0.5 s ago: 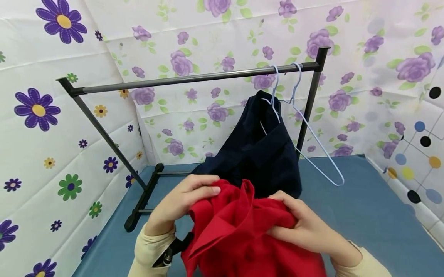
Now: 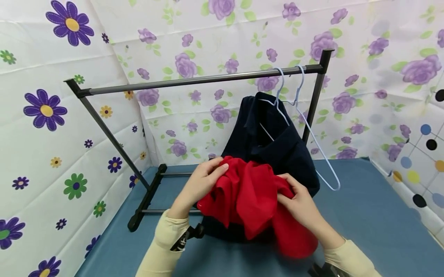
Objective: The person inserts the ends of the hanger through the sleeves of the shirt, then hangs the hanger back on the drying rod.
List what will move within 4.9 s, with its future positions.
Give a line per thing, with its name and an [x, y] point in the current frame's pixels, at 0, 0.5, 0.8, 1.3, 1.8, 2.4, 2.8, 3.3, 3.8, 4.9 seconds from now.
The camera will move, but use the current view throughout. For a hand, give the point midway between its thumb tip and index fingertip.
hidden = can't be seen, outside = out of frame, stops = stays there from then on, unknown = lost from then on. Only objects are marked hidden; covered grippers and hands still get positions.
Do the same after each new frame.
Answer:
red shirt: [255, 198] [260, 205] [263, 207] [261, 209] [249, 207] [251, 209] [250, 213] [249, 213] [233, 192] [234, 176]
left hand: [227, 167] [237, 178] [237, 177] [214, 173] [217, 184] [229, 200] [226, 198] [216, 198] [195, 170] [194, 150]
right hand: [268, 185] [275, 194] [276, 195] [277, 178] [252, 195] [250, 203] [257, 200] [256, 192] [246, 167] [264, 146]

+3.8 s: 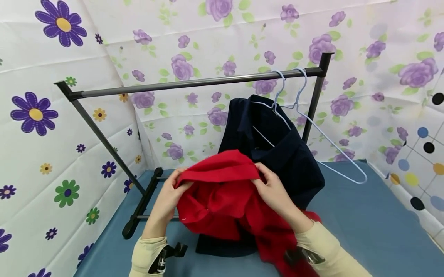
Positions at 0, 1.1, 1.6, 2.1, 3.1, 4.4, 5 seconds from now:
red shirt: [232, 196] [234, 181] [242, 215] [244, 226] [243, 225] [243, 201] [238, 166]
left hand: [193, 174] [192, 154] [214, 189] [221, 209] [220, 238] [199, 182] [184, 135]
right hand: [245, 171] [264, 150] [264, 183] [265, 214] [252, 215] [251, 169] [259, 119]

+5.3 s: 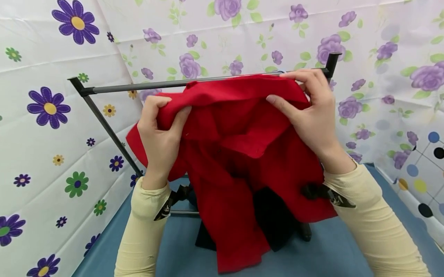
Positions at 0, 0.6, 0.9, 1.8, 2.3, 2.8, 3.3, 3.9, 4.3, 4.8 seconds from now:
red shirt: [239, 150] [236, 120] [238, 140] [248, 222] [247, 229] stops
left hand: [182, 106] [163, 73] [177, 92] [219, 197] [215, 213] [220, 188] [231, 197] [218, 190] stops

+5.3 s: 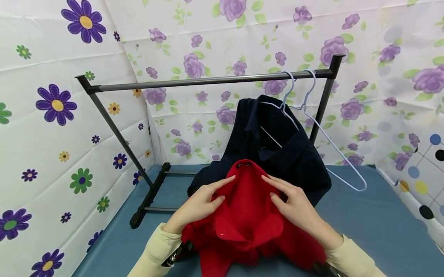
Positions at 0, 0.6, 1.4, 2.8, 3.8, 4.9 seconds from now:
light blue wire hanger: [309, 117] [309, 117] [309, 117] [309, 117] [308, 117] [321, 106]
left hand: [228, 186] [225, 174] [220, 175] [220, 177] stops
right hand: [263, 183] [261, 184] [264, 186] [335, 140] [322, 154] [335, 150]

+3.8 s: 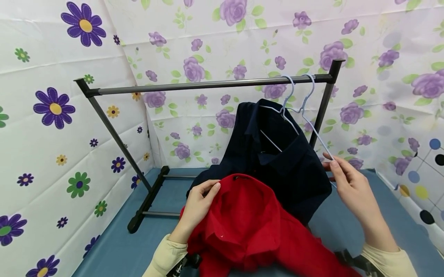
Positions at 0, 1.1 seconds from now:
light blue wire hanger: [307, 121] [321, 110]
right hand: [322, 159] [335, 154]

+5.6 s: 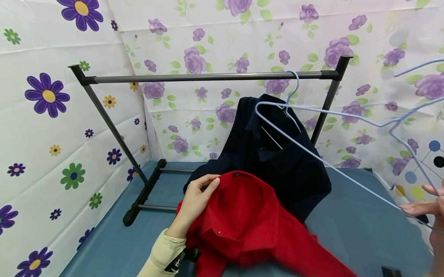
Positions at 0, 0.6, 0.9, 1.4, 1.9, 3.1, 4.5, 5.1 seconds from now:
red shirt: [246, 229] [244, 227] [243, 228] [244, 229] [244, 230] [242, 226] [241, 228] [229, 221]
light blue wire hanger: hidden [334, 155] [313, 164] [315, 167] [313, 166] [260, 172] [243, 182] [250, 180]
left hand: [218, 178] [216, 173] [214, 172] [216, 172] [215, 172] [226, 168] [241, 170] [221, 166]

